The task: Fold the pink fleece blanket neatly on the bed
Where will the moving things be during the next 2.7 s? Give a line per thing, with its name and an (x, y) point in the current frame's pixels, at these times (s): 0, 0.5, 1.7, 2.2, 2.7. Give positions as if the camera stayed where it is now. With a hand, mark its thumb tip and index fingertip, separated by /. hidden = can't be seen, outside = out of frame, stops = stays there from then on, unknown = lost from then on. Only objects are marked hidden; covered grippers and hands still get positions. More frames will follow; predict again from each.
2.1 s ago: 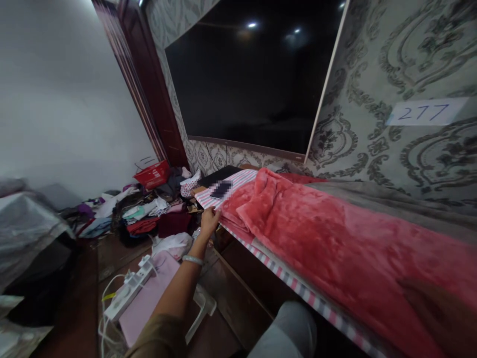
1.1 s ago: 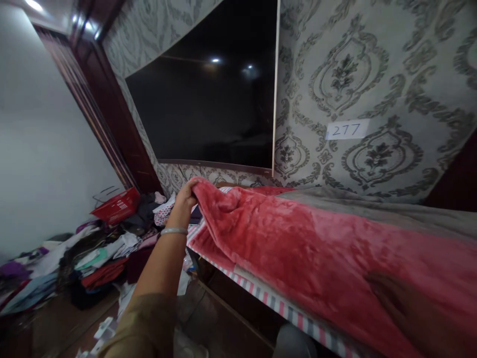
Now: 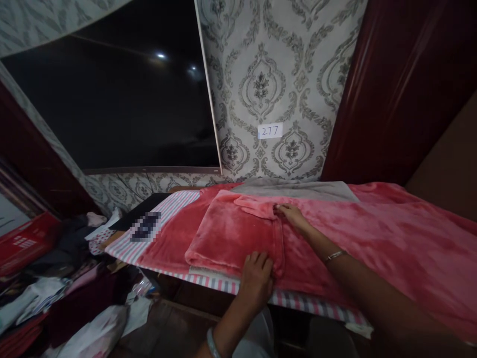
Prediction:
pink fleece blanket: (328, 244) (324, 234) (324, 244) (313, 245) (304, 236)
left hand: (265, 277)/(273, 266) (261, 272)/(275, 260) (282, 270)/(284, 266) (290, 287)/(290, 278) (205, 267)/(209, 248)
right hand: (273, 207)/(274, 209) (268, 198)/(267, 199) (275, 188)/(276, 193) (278, 208)/(285, 197) (281, 240)/(283, 221)

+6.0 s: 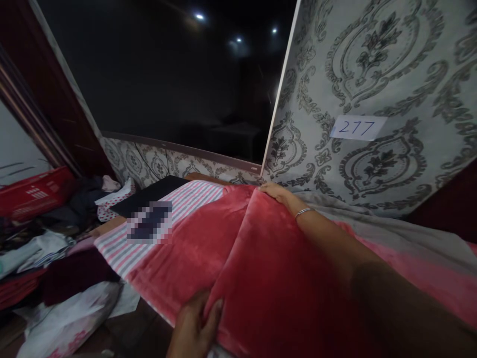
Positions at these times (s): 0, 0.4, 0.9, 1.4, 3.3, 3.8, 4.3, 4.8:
pink fleece blanket: (324, 283) (319, 284) (321, 286) (369, 308) outside outside outside outside
left hand: (223, 297)/(224, 303) (207, 293)/(209, 295) (205, 302)/(204, 300) (208, 300)/(203, 296) (332, 301)/(332, 290) outside/(344, 357) outside outside
right hand: (254, 190)/(259, 195) (251, 194)/(258, 200) (248, 195)/(252, 200) (288, 208)/(296, 210) unknown

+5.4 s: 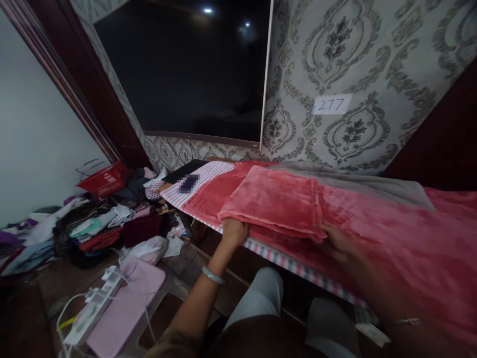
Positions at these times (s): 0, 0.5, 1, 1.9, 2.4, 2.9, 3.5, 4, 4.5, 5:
pink fleece blanket: (350, 221) (367, 233) (375, 238) (370, 238) (362, 239) (342, 231) (342, 231) (342, 231) (341, 227) (344, 231)
left hand: (247, 222)/(248, 217) (236, 221)/(237, 223) (230, 217)/(230, 220) (261, 213)/(260, 206) (279, 179)/(275, 171) (269, 173)/(265, 168) stops
right hand: (308, 225)/(312, 224) (303, 233)/(302, 221) (303, 233)/(308, 215) (286, 221)/(292, 206) (318, 184)/(317, 178) (308, 179)/(302, 175) (316, 179)/(311, 178) (311, 180)/(310, 176) (288, 180)/(298, 170) (287, 186)/(297, 179)

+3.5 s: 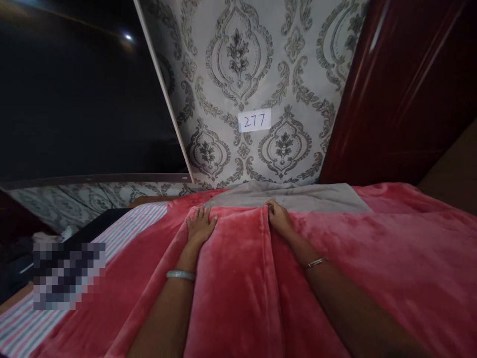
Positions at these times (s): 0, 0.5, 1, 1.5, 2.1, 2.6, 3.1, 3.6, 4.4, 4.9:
pink fleece blanket: (317, 278) (316, 277) (314, 275) (318, 277) (337, 290) (354, 308) (358, 311) (374, 342) outside (370, 328)
left hand: (214, 217)/(209, 209) (215, 217)/(209, 209) (215, 217)/(208, 209) (212, 215)/(205, 209) (202, 251)/(196, 235) (199, 272)/(195, 248) (191, 301)/(190, 269) outside/(198, 345) outside outside/(206, 344)
right hand: (268, 209)/(263, 208) (263, 212)/(262, 206) (237, 223)/(246, 204) (239, 229)/(249, 214) (233, 275)/(245, 240) (240, 302)/(250, 258) outside/(250, 301) outside/(252, 350) outside outside/(222, 352)

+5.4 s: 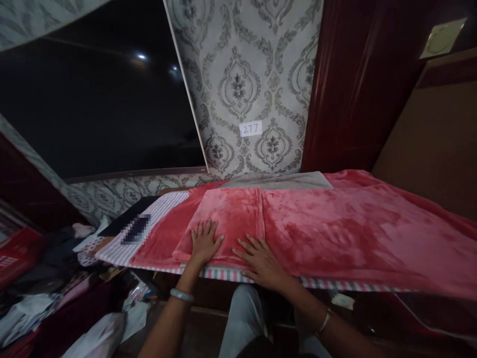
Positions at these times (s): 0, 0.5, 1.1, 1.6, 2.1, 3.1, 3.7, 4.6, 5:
left hand: (220, 236)/(216, 221) (214, 222)/(207, 212) (220, 213)/(212, 205) (225, 211)/(217, 202) (228, 217)/(223, 209) (235, 225)/(237, 223) (236, 223)/(238, 222) (235, 219)/(237, 220) (217, 211)/(220, 206)
right hand: (242, 273)/(232, 251) (241, 227)/(242, 210) (241, 236)/(242, 219) (241, 235)/(243, 217) (240, 227)/(244, 209) (235, 233)/(240, 215) stops

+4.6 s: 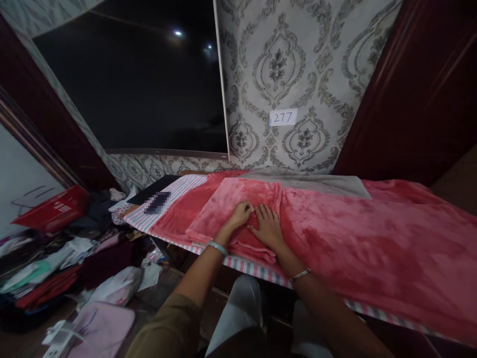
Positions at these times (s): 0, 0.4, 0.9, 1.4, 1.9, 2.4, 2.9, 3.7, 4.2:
pink fleece blanket: (328, 233) (328, 232) (328, 232) (326, 230) (325, 230) (327, 231) (328, 236) (310, 216) (310, 216)
left hand: (250, 210)/(251, 212) (233, 199)/(236, 194) (240, 208)/(233, 196) (237, 198)/(239, 196) (234, 196)/(237, 198) (249, 213)/(249, 202) (251, 227)/(250, 212) (264, 229)/(266, 214) (265, 230)/(269, 219)
right hand: (248, 224)/(255, 208) (248, 224)/(255, 208) (248, 225)/(255, 209) (248, 225)/(255, 209) (248, 225)/(255, 209) (248, 224)/(255, 208) (252, 229)/(257, 211) (314, 258)/(309, 239) unknown

